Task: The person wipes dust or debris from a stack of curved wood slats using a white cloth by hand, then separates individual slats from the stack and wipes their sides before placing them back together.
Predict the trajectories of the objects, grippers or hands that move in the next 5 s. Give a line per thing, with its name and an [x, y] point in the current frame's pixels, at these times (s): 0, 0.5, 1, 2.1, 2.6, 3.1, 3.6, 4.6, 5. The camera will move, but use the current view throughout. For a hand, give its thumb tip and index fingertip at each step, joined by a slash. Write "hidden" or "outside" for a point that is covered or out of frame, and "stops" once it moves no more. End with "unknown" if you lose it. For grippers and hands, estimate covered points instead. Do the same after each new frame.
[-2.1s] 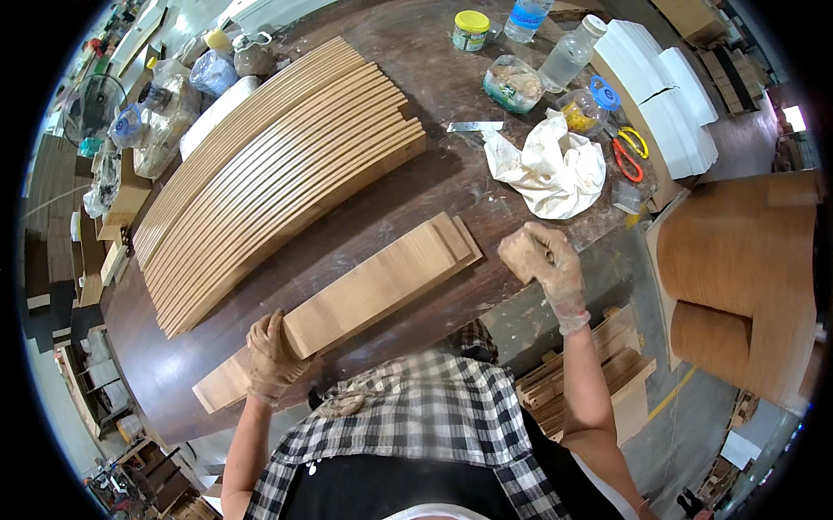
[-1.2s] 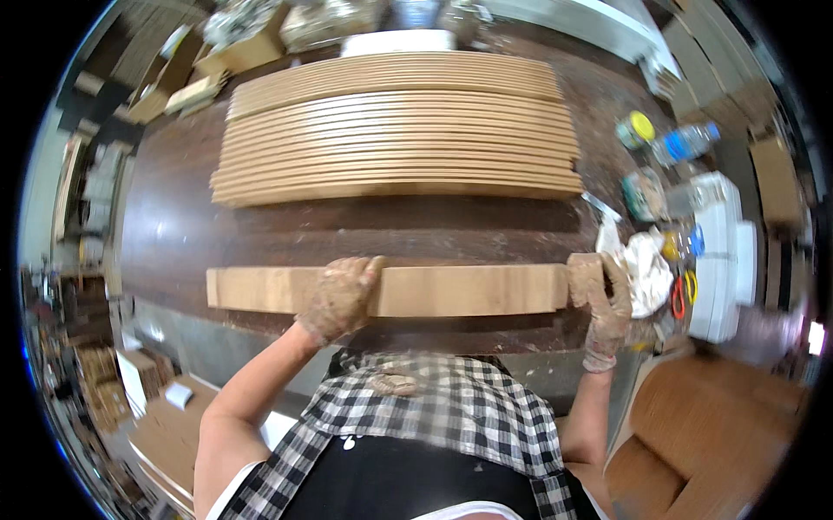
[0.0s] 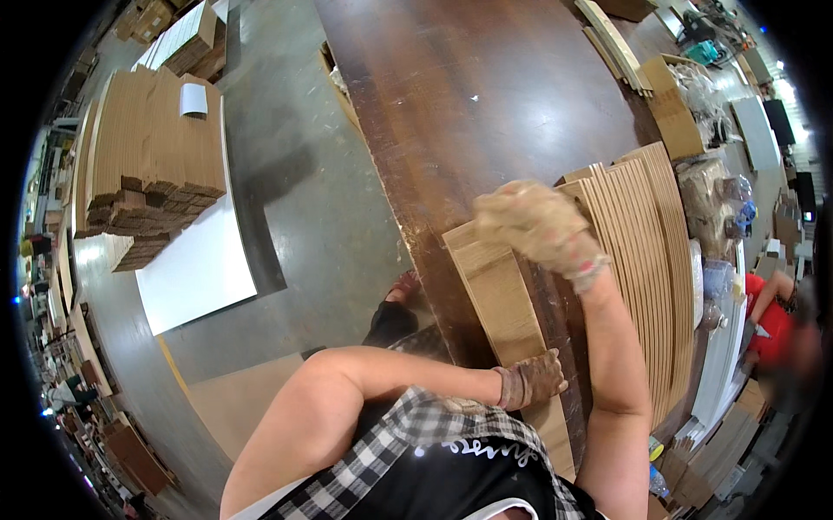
brown sanding block: [492, 218] [500, 191] [554, 217] [600, 422] [531, 367] [480, 340] [484, 345] [529, 448] [541, 498]
light wood slat: [517, 341] [529, 359] [526, 366] [528, 363] [543, 384] [543, 384] [543, 384] [547, 418] [543, 421]
left hand: [544, 391]/[545, 385] [548, 402]/[547, 396] [533, 408]/[544, 401] [521, 403]/[543, 387] [451, 379]/[446, 372] [391, 347]/[391, 343] [395, 333]/[403, 331] [441, 325]/[476, 339] [442, 315]/[473, 336]
right hand: [484, 225]/[483, 208] [488, 204]/[485, 188] [560, 225]/[567, 192] [598, 434]/[622, 418] [529, 370]/[562, 353] [470, 348]/[505, 334] [477, 349]/[511, 340] [529, 450]/[548, 457] [543, 494]/[547, 503]

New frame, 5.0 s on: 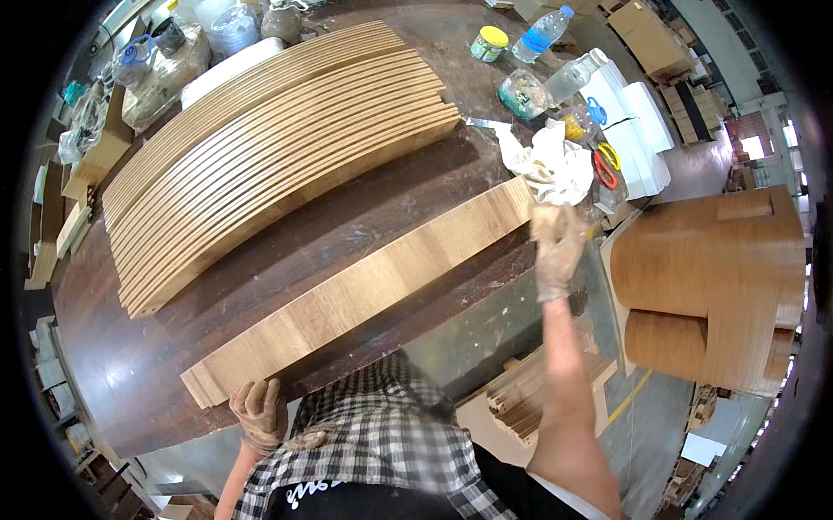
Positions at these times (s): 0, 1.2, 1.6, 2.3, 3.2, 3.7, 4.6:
brown sanding block: [548, 222] [228, 324] [195, 354] [387, 233] [428, 184] [332, 250] [219, 408]
light wood slat: [377, 279] [339, 301] [317, 311] [329, 310] [323, 305] [331, 266] [350, 268]
left hand: [274, 397]/[275, 383] [301, 396]/[297, 374] [303, 390]/[302, 370] [303, 393]/[299, 375] [337, 322]/[310, 285] [347, 273]/[340, 249] [324, 410]/[324, 400]
right hand: [539, 222]/[561, 208] [234, 341]/[219, 319] [209, 359]/[192, 335] [390, 231]/[377, 215] [434, 178]/[418, 152] [345, 251]/[321, 220] [235, 414]/[216, 405]

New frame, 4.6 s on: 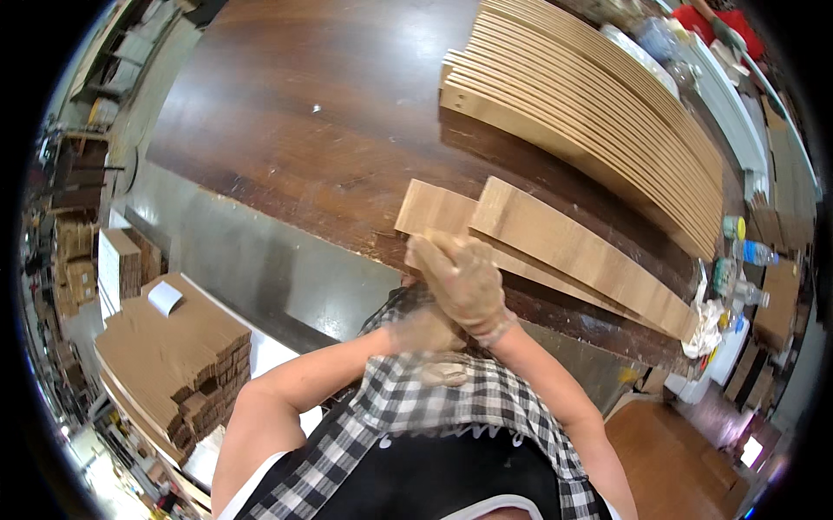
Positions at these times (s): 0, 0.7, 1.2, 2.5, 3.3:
brown sanding block: [422, 251] [619, 326] [612, 320] [634, 329] [683, 338]
light wood slat: [599, 261] [599, 261] [601, 268] [600, 259] [580, 295]
left hand: [478, 333]/[482, 325] [453, 344]/[477, 339] [558, 277]/[597, 237] [509, 254]/[549, 212] [530, 300]/[566, 265]
right hand: [430, 271]/[427, 246] [600, 313]/[604, 311] [606, 324]/[636, 317] [637, 326]/[648, 322] [680, 340]/[697, 334]

